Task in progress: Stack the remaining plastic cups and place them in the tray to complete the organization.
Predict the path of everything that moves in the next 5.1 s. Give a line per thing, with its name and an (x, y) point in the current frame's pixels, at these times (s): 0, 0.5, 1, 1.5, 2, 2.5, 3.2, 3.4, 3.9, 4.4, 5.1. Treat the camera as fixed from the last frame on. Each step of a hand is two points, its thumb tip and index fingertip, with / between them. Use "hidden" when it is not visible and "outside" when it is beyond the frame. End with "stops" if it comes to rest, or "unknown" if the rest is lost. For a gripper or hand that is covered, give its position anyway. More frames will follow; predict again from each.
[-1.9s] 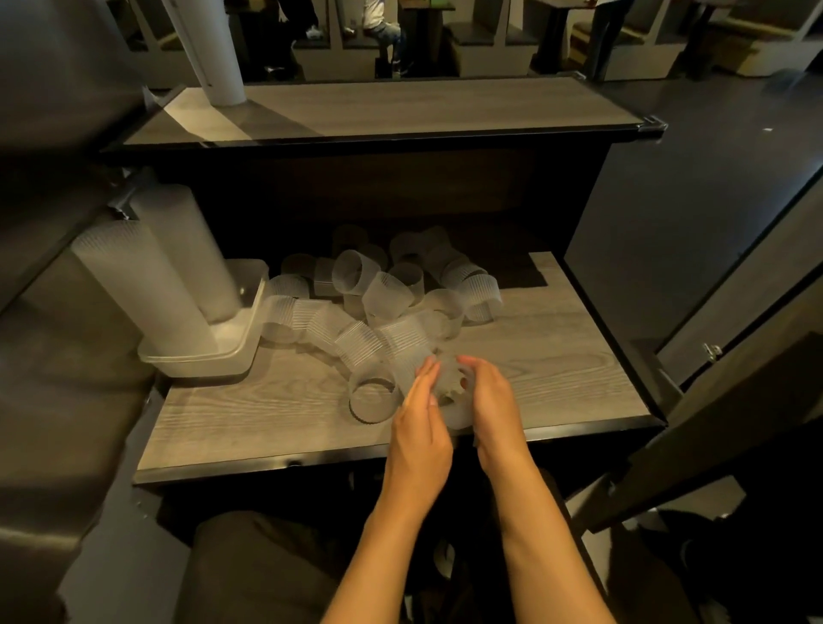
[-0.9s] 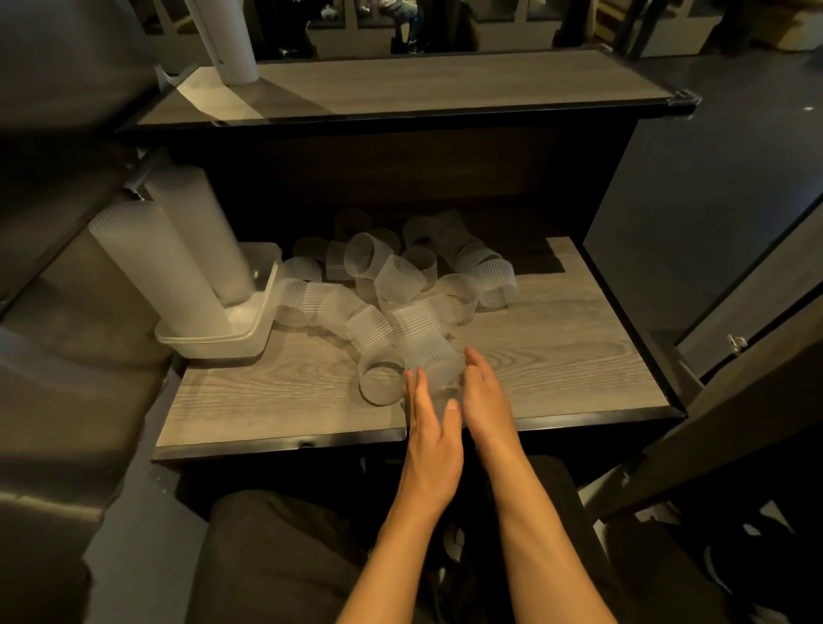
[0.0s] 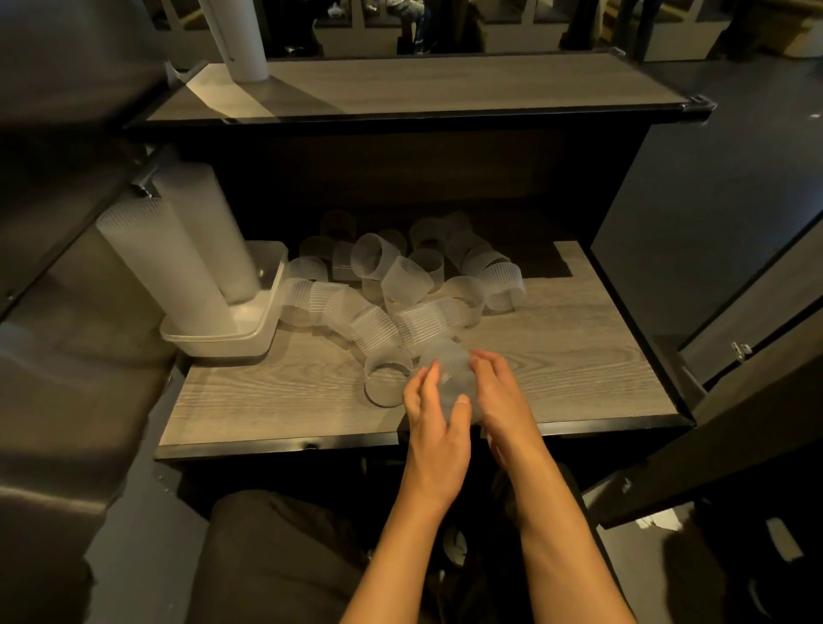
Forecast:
stack of translucent ribbed plastic cups: (451, 380) (465, 403) (463, 387) (394, 352) (390, 362) (391, 358) (405, 344) (407, 343) (419, 339) (418, 354) (417, 374)
left hand: (458, 396)/(435, 361) (466, 393)/(443, 358) (459, 388)/(444, 368) (376, 372)/(362, 339) (378, 372)/(366, 349) (377, 372)/(365, 339) (389, 357)/(378, 328) (395, 361)/(381, 329) (406, 347)/(391, 315) (403, 369)/(404, 348) (396, 381)/(392, 357)
right hand: (475, 356)/(469, 349) (481, 359)/(477, 373) (487, 361)/(464, 379) (407, 366)/(407, 325) (399, 365)/(395, 337) (416, 358)/(413, 329) (431, 346)/(431, 311) (429, 349)/(436, 311) (438, 341)/(444, 305) (442, 360)/(443, 329) (436, 393)/(440, 346)

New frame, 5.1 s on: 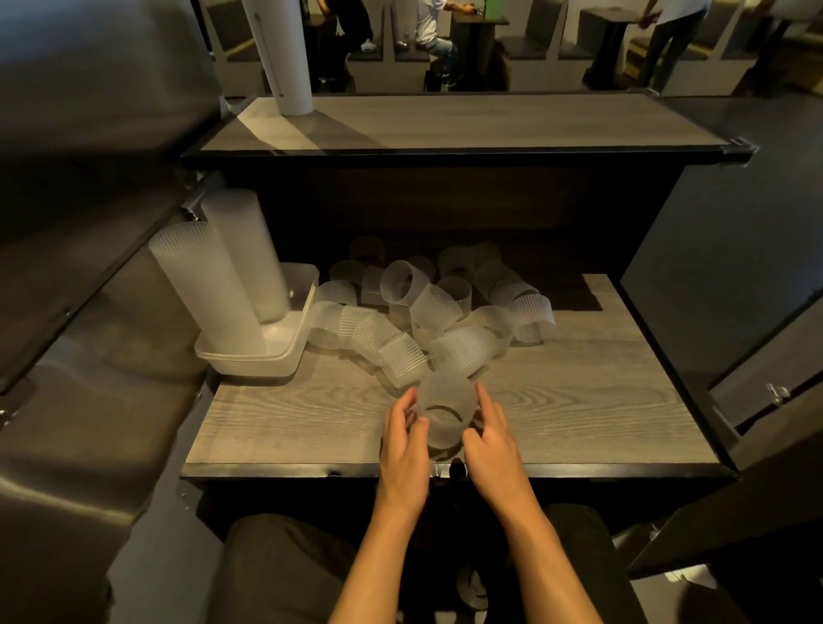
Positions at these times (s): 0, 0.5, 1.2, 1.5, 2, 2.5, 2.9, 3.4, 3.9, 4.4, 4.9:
stack of translucent ribbed plastic cups: (446, 405) (438, 386) (462, 387) (478, 368) (493, 363) (513, 378) (626, 308) (671, 287) (650, 274) (612, 321) (594, 323)
translucent plastic cup: (460, 349) (460, 349) (486, 340) (490, 335) hidden hidden hidden hidden hidden hidden hidden
left hand: (426, 412)/(422, 387) (414, 408)/(413, 376) (433, 406)/(443, 373) (465, 390)/(462, 347) (470, 397)/(477, 343) (504, 404)/(500, 362) (609, 325)/(610, 288) (659, 308)/(651, 262) (638, 309)/(632, 254) (617, 347)/(608, 292) (583, 355)/(593, 302)
right hand: (464, 426)/(469, 378) (460, 403)/(457, 359) (462, 410)/(478, 361) (472, 387)/(492, 346) (497, 381)/(514, 341) (513, 408)/(531, 358) (622, 331)/(656, 280) (665, 314)/(683, 282) (631, 305)/(660, 268) (596, 349)/(617, 309) (596, 356)/(605, 312)

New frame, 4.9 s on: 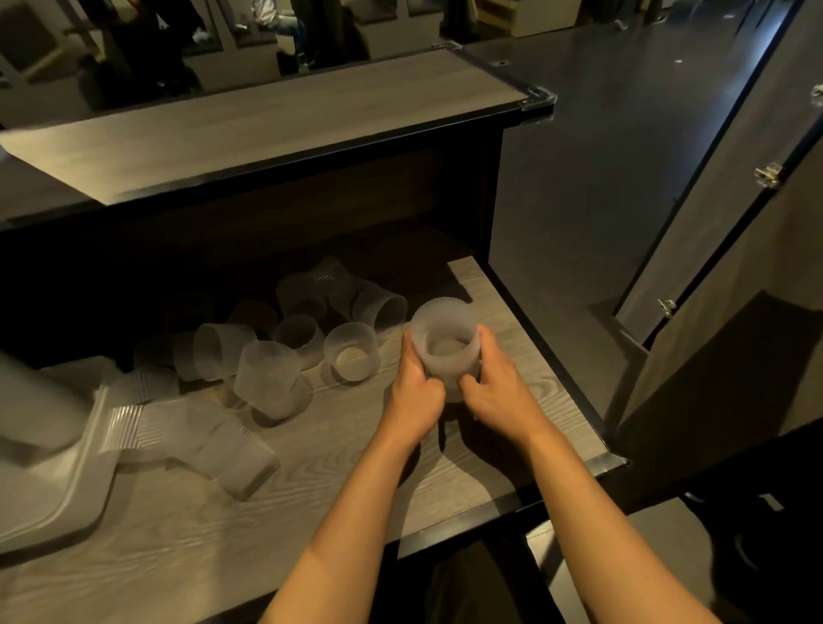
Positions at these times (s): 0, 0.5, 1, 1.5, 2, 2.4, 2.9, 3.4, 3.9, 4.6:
stack of translucent ribbed plastic cups: (445, 340) (425, 365) (418, 324) (400, 319) (423, 333) (415, 323) (364, 342) (348, 331) (349, 342) (257, 354)
left hand: (443, 380)/(434, 319) (418, 392)/(405, 339) (387, 345)/(387, 291) (374, 341)/(367, 289) (408, 383)/(380, 320) (405, 379)/(373, 320) (361, 384)/(312, 341) (354, 395)/(309, 346) (350, 393)/(314, 348) (246, 433)/(201, 351)
right hand: (458, 377)/(454, 323) (425, 397)/(419, 346) (418, 336)/(415, 299) (389, 323)/(396, 290) (423, 337)/(421, 321) (426, 330)/(415, 325) (345, 351)/(364, 305) (364, 338)/(351, 328) (378, 338)/(355, 333) (280, 393)/(272, 337)

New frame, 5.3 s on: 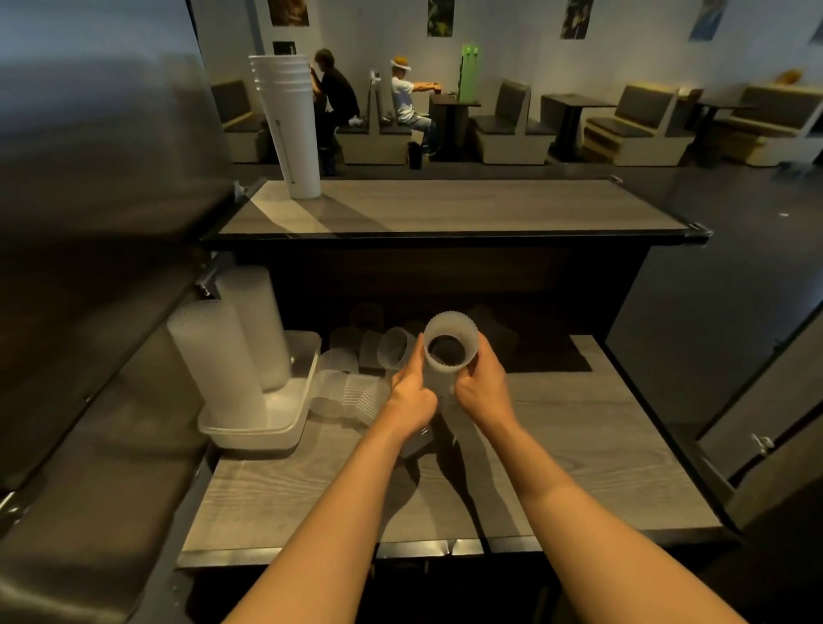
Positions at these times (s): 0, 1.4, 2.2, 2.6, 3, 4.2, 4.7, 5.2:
stack of translucent ribbed plastic cups: (449, 350) (463, 377) (441, 405) (428, 405) (414, 422) (391, 376) (397, 383) (406, 394)
left hand: (427, 397)/(421, 333) (433, 395)/(437, 363) (409, 444)/(411, 383) (401, 457)/(403, 386) (406, 472)/(391, 418) (388, 410)/(360, 367) (401, 419)/(366, 374) (409, 419)/(386, 382)
right hand: (449, 362)/(459, 328) (465, 397)/(482, 352) (443, 435)/(457, 387) (432, 438)/(441, 387) (424, 461)/(426, 418) (382, 406)/(393, 364) (398, 417)/(402, 372) (405, 422)/(413, 375)

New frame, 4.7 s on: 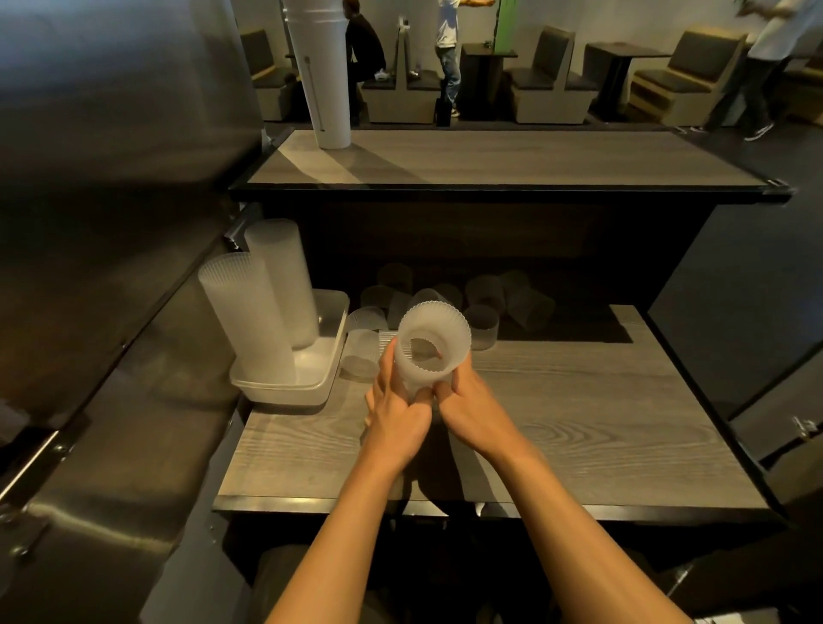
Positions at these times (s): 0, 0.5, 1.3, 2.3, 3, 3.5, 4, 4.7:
stack of translucent ribbed plastic cups: (431, 345) (439, 356) (436, 377) (424, 336) (467, 356) (446, 342) (455, 349) (445, 376)
left hand: (433, 381)/(398, 334) (442, 382)/(418, 343) (411, 392)/(409, 371) (422, 350)/(403, 318) (456, 375)/(447, 332) (443, 353)/(425, 321) (437, 373)/(430, 330) (426, 401)/(415, 364)
right hand: (430, 379)/(436, 333) (437, 385)/(446, 338) (437, 398)/(438, 367) (435, 342)/(431, 321) (470, 360)/(475, 334) (449, 346)/(453, 320) (447, 361)/(449, 342) (453, 394)/(462, 361)

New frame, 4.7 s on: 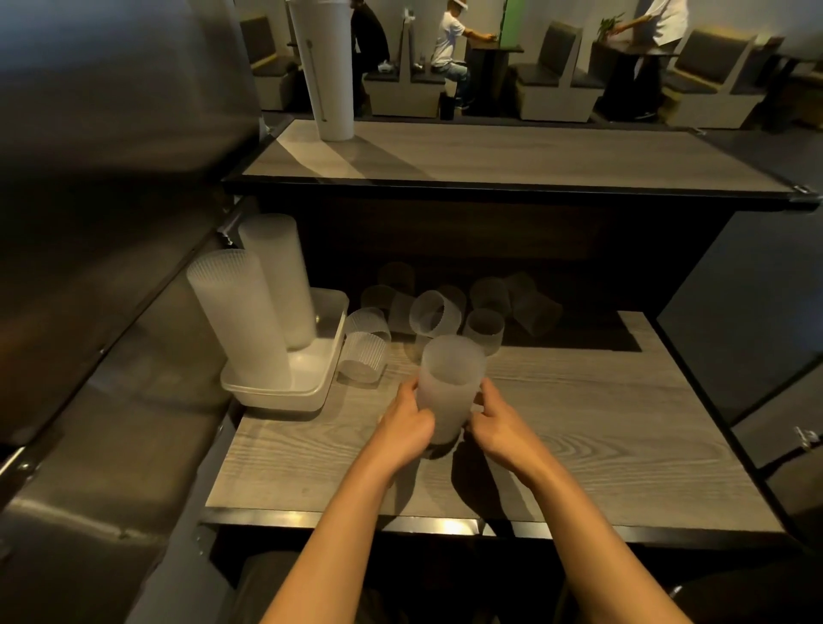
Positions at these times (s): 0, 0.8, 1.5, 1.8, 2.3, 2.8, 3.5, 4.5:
stack of translucent ribbed plastic cups: (449, 385) (390, 317) (393, 337) (395, 345) (418, 371) (435, 362) (445, 362) (418, 348)
left hand: (428, 411)/(416, 371) (378, 355)/(359, 313) (381, 374)/(372, 332) (385, 392)/(388, 385) (419, 422)/(393, 375) (449, 415)/(423, 370) (458, 407)/(425, 344) (400, 375)/(390, 339)
right hand: (456, 405)/(466, 369) (395, 333)/(388, 321) (397, 354)/(388, 337) (401, 382)/(407, 338) (419, 418)/(423, 368) (438, 410)/(446, 354) (431, 383)/(449, 341) (412, 379)/(415, 338)

